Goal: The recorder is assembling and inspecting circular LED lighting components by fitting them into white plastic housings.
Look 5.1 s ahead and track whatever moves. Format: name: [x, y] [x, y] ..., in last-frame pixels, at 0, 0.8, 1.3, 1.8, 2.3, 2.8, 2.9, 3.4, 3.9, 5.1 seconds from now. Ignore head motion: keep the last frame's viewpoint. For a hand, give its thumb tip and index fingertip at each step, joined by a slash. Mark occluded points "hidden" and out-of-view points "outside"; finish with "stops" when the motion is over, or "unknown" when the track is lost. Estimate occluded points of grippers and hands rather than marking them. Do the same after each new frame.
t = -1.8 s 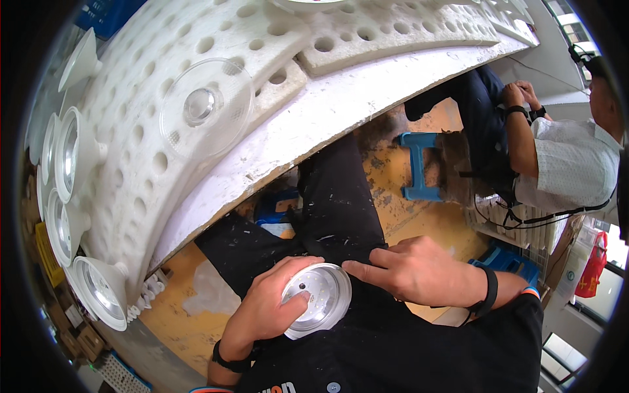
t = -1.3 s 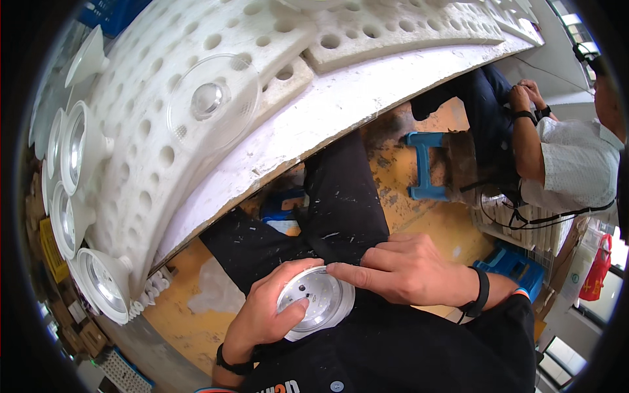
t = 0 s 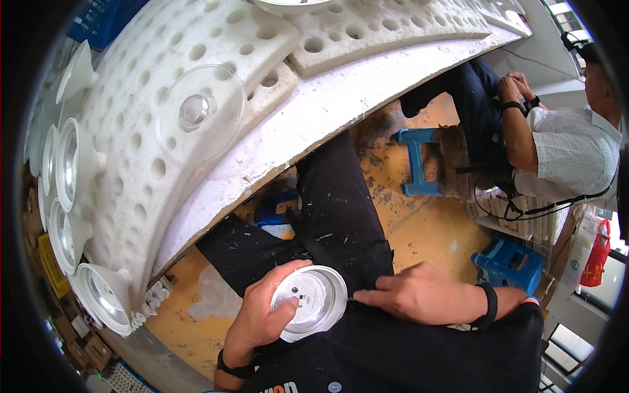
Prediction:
white LED lamp housing: [310, 302] [312, 301] [300, 304] [289, 305] [300, 305] [307, 306] [307, 307] [308, 309] [306, 313] [299, 312]
small metal blade: [351, 299] [341, 287] [335, 280] [341, 274] [293, 266] [298, 273] [298, 274] [324, 291] [346, 306] [321, 279]
left hand: [293, 303]/[303, 266] [299, 298]/[307, 260] [277, 302]/[289, 266] [260, 310]/[263, 269] [287, 303]/[290, 251] [296, 304]/[311, 264] [297, 306]/[312, 266] [297, 307]/[314, 268] [288, 319]/[306, 272] [287, 317]/[301, 271]
right hand: [389, 300]/[365, 285] [351, 280]/[318, 264] [368, 295]/[343, 276] [356, 283]/[348, 273] [309, 276]/[293, 261] [338, 269]/[300, 265] [340, 270]/[301, 265] [349, 282]/[312, 270] [380, 302]/[356, 291] [358, 290]/[332, 274]

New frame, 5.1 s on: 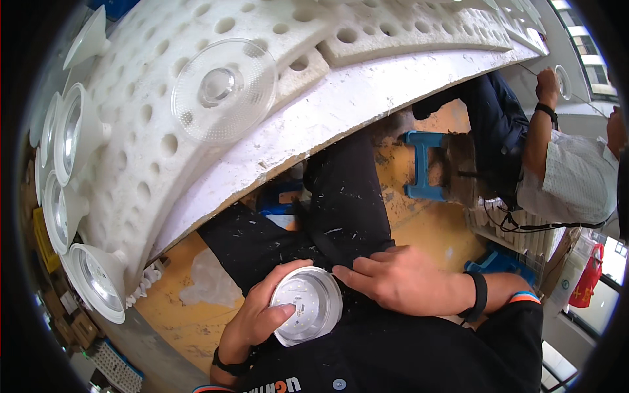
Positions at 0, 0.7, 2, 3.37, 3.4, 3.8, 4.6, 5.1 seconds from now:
white LED lamp housing: [306, 306] [300, 302] [302, 305] [296, 304] [295, 305] [285, 309] [278, 313] [291, 305]
small metal blade: [330, 273] [311, 260] [325, 270] hidden hidden [333, 318] [306, 251] hidden
left hand: [293, 311]/[309, 264] [290, 326]/[281, 261] [288, 309]/[298, 263] [278, 314]/[285, 262] [276, 316]/[280, 263] [264, 323]/[259, 268] [264, 325]/[272, 262] [290, 326]/[267, 271]
right hand: [366, 288]/[342, 269] [328, 271]/[313, 253] [362, 286]/[338, 265] [358, 285]/[331, 267] [361, 288]/[335, 270] [368, 318]/[345, 311] [329, 261]/[310, 243] [337, 275]/[301, 262]

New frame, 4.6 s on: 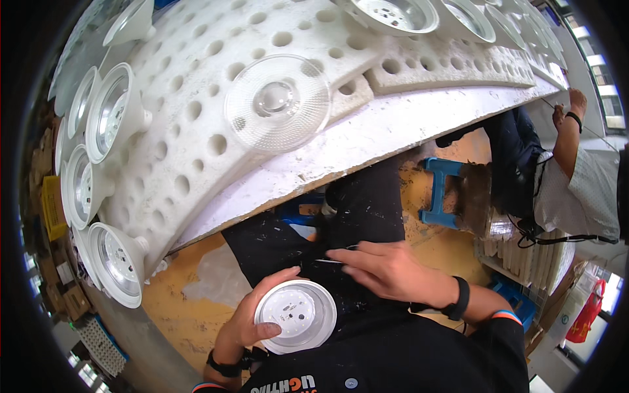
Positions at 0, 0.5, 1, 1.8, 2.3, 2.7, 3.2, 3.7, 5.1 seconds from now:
white LED lamp housing: [295, 316] [308, 311] [312, 309] [308, 313] [300, 306] [312, 310] stops
small metal blade: [329, 261] hidden hidden [347, 298] [347, 274] [323, 270] [318, 274] [339, 286] hidden
left hand: [283, 326]/[294, 268] [304, 330]/[289, 276] [303, 330]/[293, 273] [297, 333]/[288, 277] [294, 333]/[257, 267] [298, 321]/[307, 259] [302, 324]/[307, 267] [297, 329]/[299, 271] [307, 350]/[293, 273]
right hand: [349, 272]/[335, 253] [355, 286]/[325, 270] unknown

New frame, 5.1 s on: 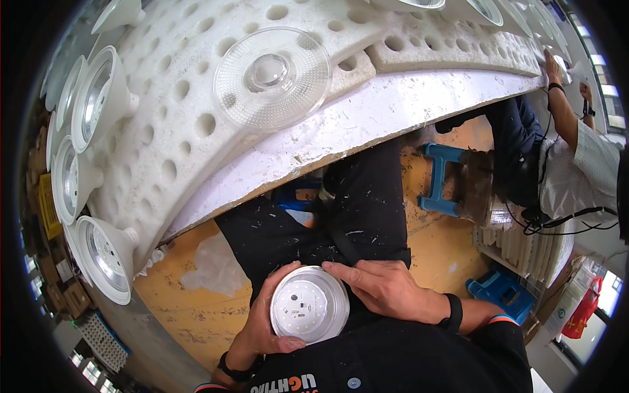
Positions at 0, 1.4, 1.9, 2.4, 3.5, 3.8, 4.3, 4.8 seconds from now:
white LED lamp housing: [310, 306] [296, 280] [316, 229] [358, 196] [439, 137] [473, 166] [442, 142] [351, 241]
small metal blade: hidden [398, 89] hidden hidden [432, 74] stops
left hand: [305, 346]/[290, 262] [276, 273]/[291, 246] [282, 211]/[286, 185] [334, 217]/[334, 193] [369, 158]/[379, 115] [364, 224]/[389, 199] [312, 236]/[316, 205] [340, 212]/[335, 191]
right hand: [350, 285]/[326, 260] [417, 115]/[407, 94] [397, 176]/[385, 159] [392, 188]/[383, 155] [459, 124]/[460, 128] [512, 146]/[504, 154] [456, 136]/[457, 143] [344, 180]/[339, 192]

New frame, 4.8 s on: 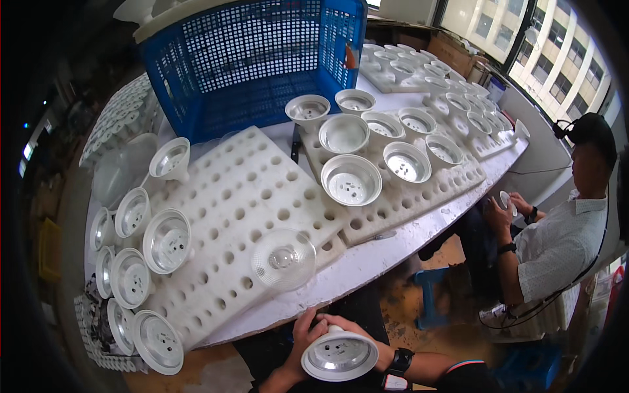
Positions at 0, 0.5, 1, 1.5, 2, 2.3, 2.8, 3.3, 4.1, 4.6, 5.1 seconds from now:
white LED lamp housing: [339, 354] [308, 360] [317, 371] [337, 365] [339, 369] [353, 372] [344, 364] [361, 360] [360, 339] [322, 354] [323, 353]
clear round plastic lens: [282, 258] [282, 258] [346, 315] [337, 358] [339, 362] [353, 370] [365, 364] [376, 358] [380, 337] [395, 332] [386, 333]
left hand: [330, 337]/[325, 323] [300, 370]/[301, 358] [308, 368]/[308, 355] [328, 374]/[323, 357] [334, 382]/[331, 356] outside/[366, 377] [346, 355]/[354, 334] [348, 375]/[360, 351] [334, 346]/[335, 334] [320, 368]/[323, 358] [323, 344]/[329, 339]
right hand: [330, 315]/[327, 323] [328, 294]/[317, 271] [372, 291]/[361, 288] [341, 333]/[328, 321] outside/[315, 351] outside outside/[340, 386] [378, 386]/[352, 356] [374, 343]/[372, 308] [420, 315]/[377, 309] [412, 316]/[372, 310]

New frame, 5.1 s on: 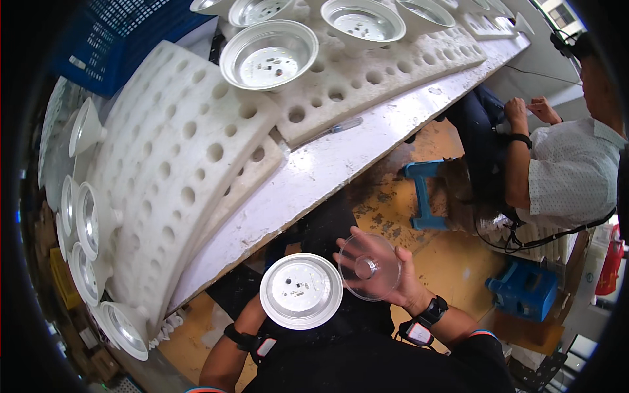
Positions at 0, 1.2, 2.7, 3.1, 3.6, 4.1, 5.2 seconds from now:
white LED lamp housing: [301, 291] [317, 286] [248, 281] [196, 226] [203, 186] [238, 262] [321, 225]
clear round plastic lens: [369, 266] [319, 286] [252, 274] [178, 211] [164, 133] [178, 126] [178, 126]
left hand: [299, 280]/[305, 271] [322, 289]/[323, 266] [264, 300]/[248, 273] [244, 254]/[239, 230] [221, 232]/[201, 194] [263, 296]/[263, 280] [264, 288]/[235, 263]
right hand: [401, 245]/[350, 231] [321, 330]/[301, 282] [278, 338]/[220, 265] [171, 245]/[163, 183] [154, 123]/[164, 110] [275, 282]/[227, 278] [322, 190]/[306, 178]

